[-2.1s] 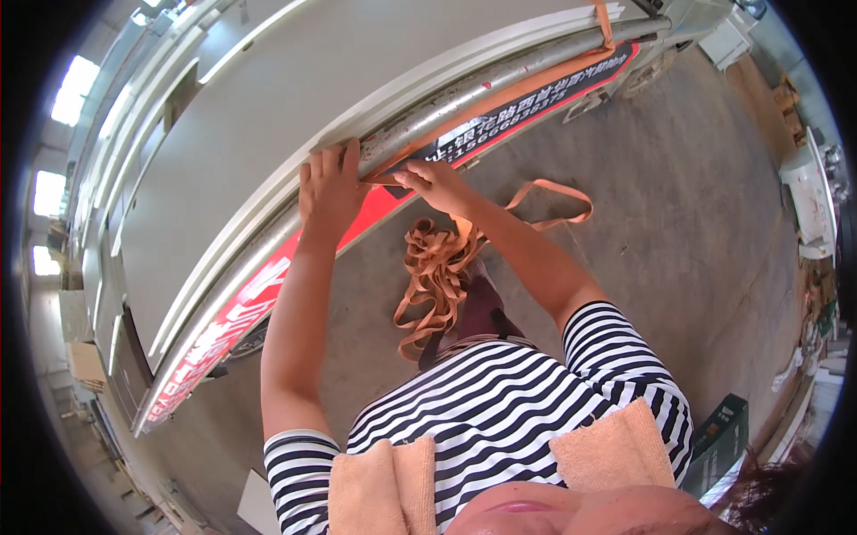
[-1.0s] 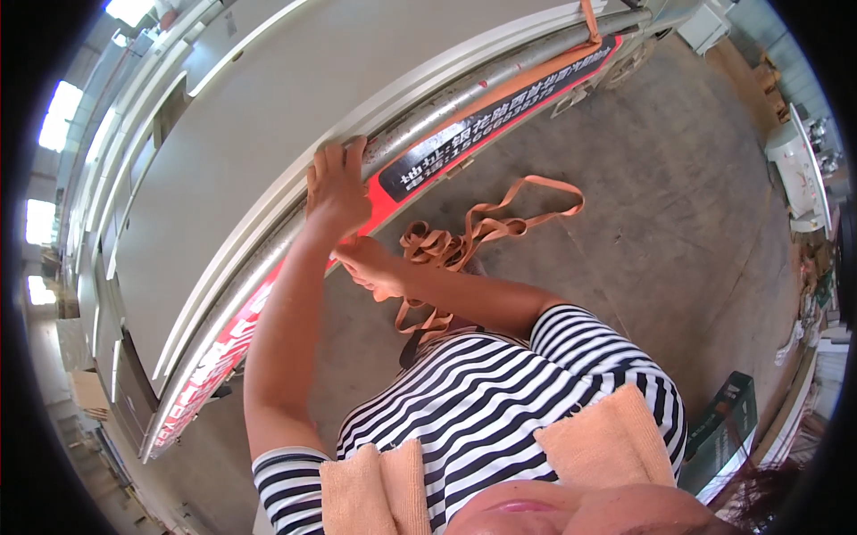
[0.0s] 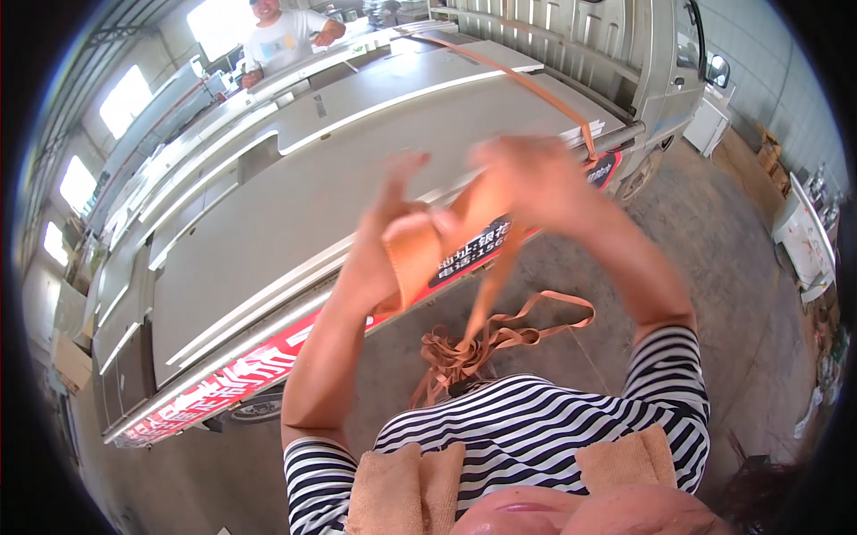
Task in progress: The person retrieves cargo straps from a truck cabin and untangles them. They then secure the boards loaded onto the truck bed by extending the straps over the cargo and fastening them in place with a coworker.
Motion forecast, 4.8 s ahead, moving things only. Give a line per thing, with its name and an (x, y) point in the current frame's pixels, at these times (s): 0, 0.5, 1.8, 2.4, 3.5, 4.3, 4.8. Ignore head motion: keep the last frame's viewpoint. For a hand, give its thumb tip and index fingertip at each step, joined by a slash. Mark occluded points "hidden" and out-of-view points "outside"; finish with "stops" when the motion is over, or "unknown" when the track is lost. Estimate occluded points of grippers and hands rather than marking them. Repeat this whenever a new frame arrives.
long orange cargo strap: (449, 230) (427, 254) (455, 209) (332, 274) (354, 201) (363, 206) (432, 170)
left hand: (416, 234)/(419, 215) (240, 297)/(248, 293) (254, 307)/(239, 290) (291, 161)/(304, 137) (342, 134)/(336, 154) (340, 143)/(338, 155) (342, 135)/(336, 152)
right hand: (513, 185)/(507, 167) (582, 202)/(584, 197) (614, 162)/(622, 143) (394, 294)/(381, 293) (380, 78)/(379, 58) (478, 162)/(469, 148) (464, 178)/(467, 173)

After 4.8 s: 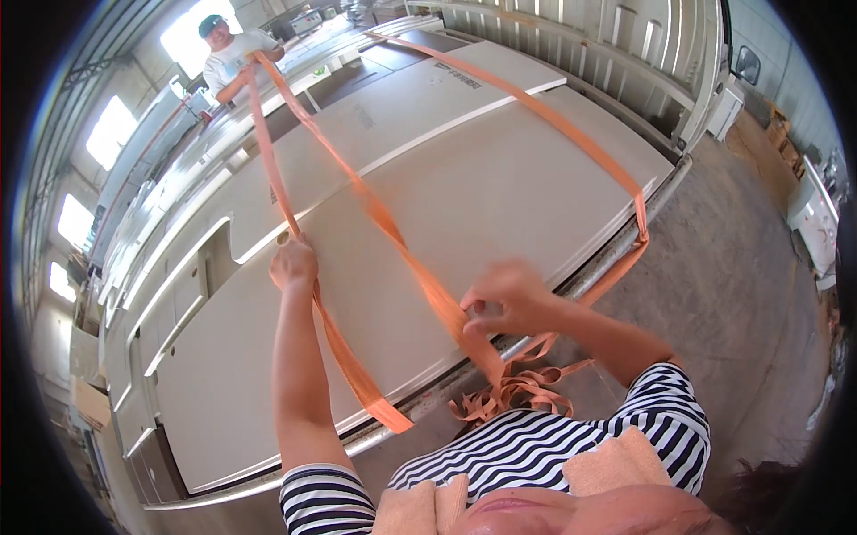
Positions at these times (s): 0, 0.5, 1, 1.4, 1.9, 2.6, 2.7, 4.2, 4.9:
long orange cargo strap: (428, 288) (391, 305) (411, 301) (419, 299) (452, 260) outside outside (240, 496) (217, 516)
left hand: (303, 233)/(301, 250) (296, 235)/(295, 252) (296, 235)/(296, 253) (295, 233)/(296, 251) (299, 241)/(295, 249) outside outside outside outside/(241, 527)
right hand: (473, 323)/(477, 308) (437, 395)/(431, 356) (436, 356)/(446, 345) (452, 349)/(446, 344) (468, 303)/(455, 291) (175, 291)/(159, 229) unknown

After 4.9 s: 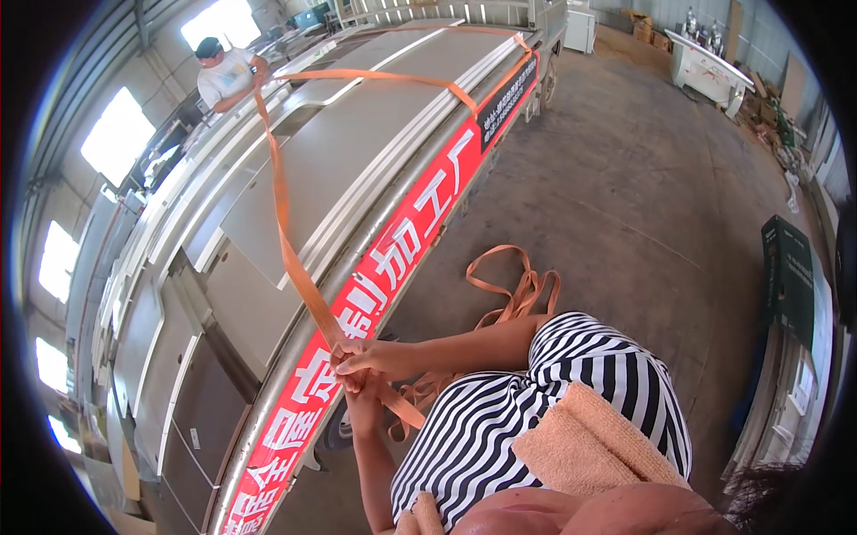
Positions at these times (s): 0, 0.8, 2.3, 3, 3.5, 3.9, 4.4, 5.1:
long orange cargo strap: (325, 321) (308, 381) (333, 331) (335, 355) (356, 323) (333, 282) (274, 302) (378, 243)
left hand: (363, 371)/(358, 360) (341, 419)/(333, 397) (357, 352)/(356, 347) (359, 377)/(355, 366) (383, 356)/(382, 356) (368, 315)/(364, 318) (291, 313)/(295, 312) (422, 329)/(431, 331)
right hand: (340, 368)/(335, 367) (612, 353)/(576, 371) (599, 424)/(586, 431) (372, 334)/(366, 329) (352, 308)/(339, 320) (331, 280)/(316, 290) (332, 295)/(323, 310) (383, 258)/(385, 262)

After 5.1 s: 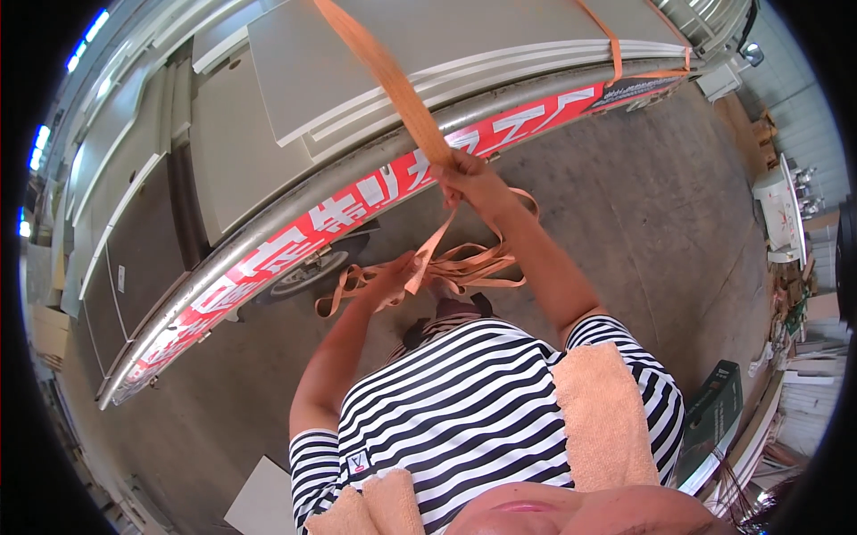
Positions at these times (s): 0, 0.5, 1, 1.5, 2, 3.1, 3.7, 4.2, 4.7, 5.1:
long orange cargo strap: (431, 140) (388, 178) (371, 169) (366, 177) (362, 181) (366, 177) (383, 164) (388, 167) (388, 156) (400, 134)
left hand: (420, 259)/(425, 261) (414, 215)/(420, 204) (396, 199)/(402, 191) (369, 194)/(394, 191) (359, 200)/(393, 203) (374, 207)/(405, 220) (418, 238)/(428, 236) (426, 216)/(431, 222) (373, 185)/(380, 191) (382, 186)/(386, 179)
right hand: (433, 170)/(430, 172) (407, 215)/(401, 211) (401, 220)/(396, 212) (401, 241)/(398, 235) (401, 248)/(397, 241) (411, 229)/(407, 235) (392, 183)/(383, 204) (405, 176)/(400, 169) (410, 167)/(408, 159) (423, 157)/(428, 153)

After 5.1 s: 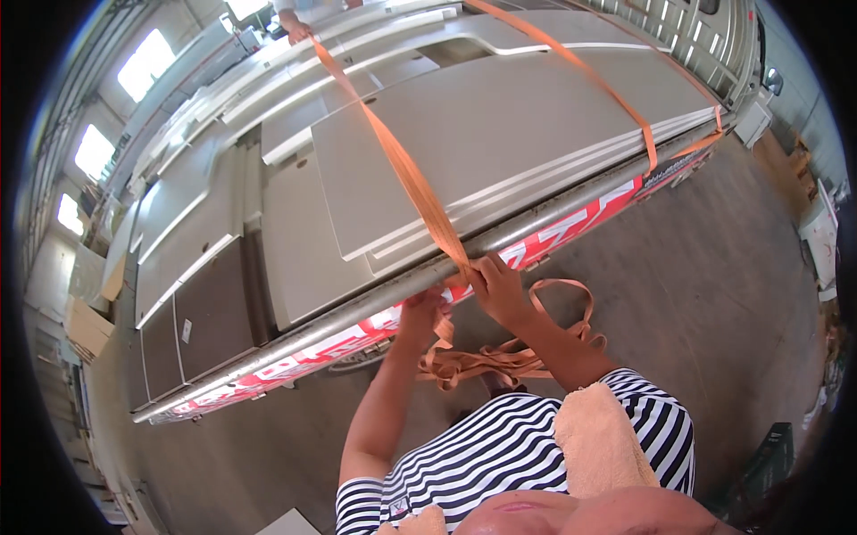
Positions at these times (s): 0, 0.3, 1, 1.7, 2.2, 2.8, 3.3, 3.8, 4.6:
long orange cargo strap: (453, 247) (448, 251) (436, 270) (434, 265) (435, 269) (448, 264) (449, 262) (433, 266) (435, 261)
left hand: (437, 293)/(441, 286) (419, 283)/(426, 287) (432, 355)/(441, 372) (439, 362)/(446, 375) (422, 367)/(428, 381) (379, 345)/(382, 364) (411, 369)/(410, 361) (433, 285)/(417, 246) (438, 267)/(412, 241)
right hand: (472, 272)/(476, 269) (461, 275)/(465, 268) (431, 287)/(436, 306) (405, 220)/(411, 223) (453, 270)/(457, 262) (431, 275)/(419, 291) (445, 284)/(434, 301) (465, 282)/(471, 276) (469, 258)/(464, 271)

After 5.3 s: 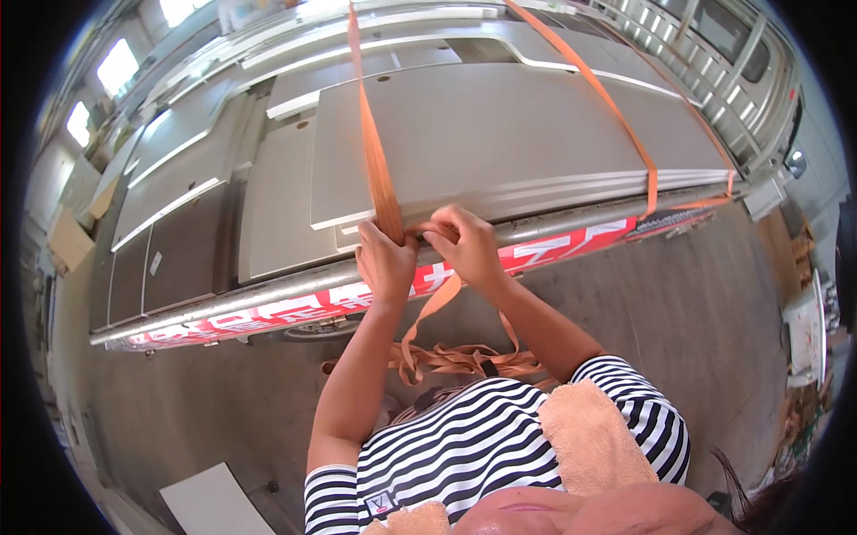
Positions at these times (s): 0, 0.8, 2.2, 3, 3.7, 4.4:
left hand: (405, 234)/(377, 225) (400, 225)/(379, 222) (389, 235)/(378, 217) (399, 229)/(371, 220) (385, 242)/(378, 224) (389, 248)/(386, 230)
right hand: (430, 234)/(431, 222) (415, 240)/(404, 228) (399, 242)/(388, 237) (410, 245)/(398, 237) (403, 262)/(396, 232) (406, 265)/(398, 232)

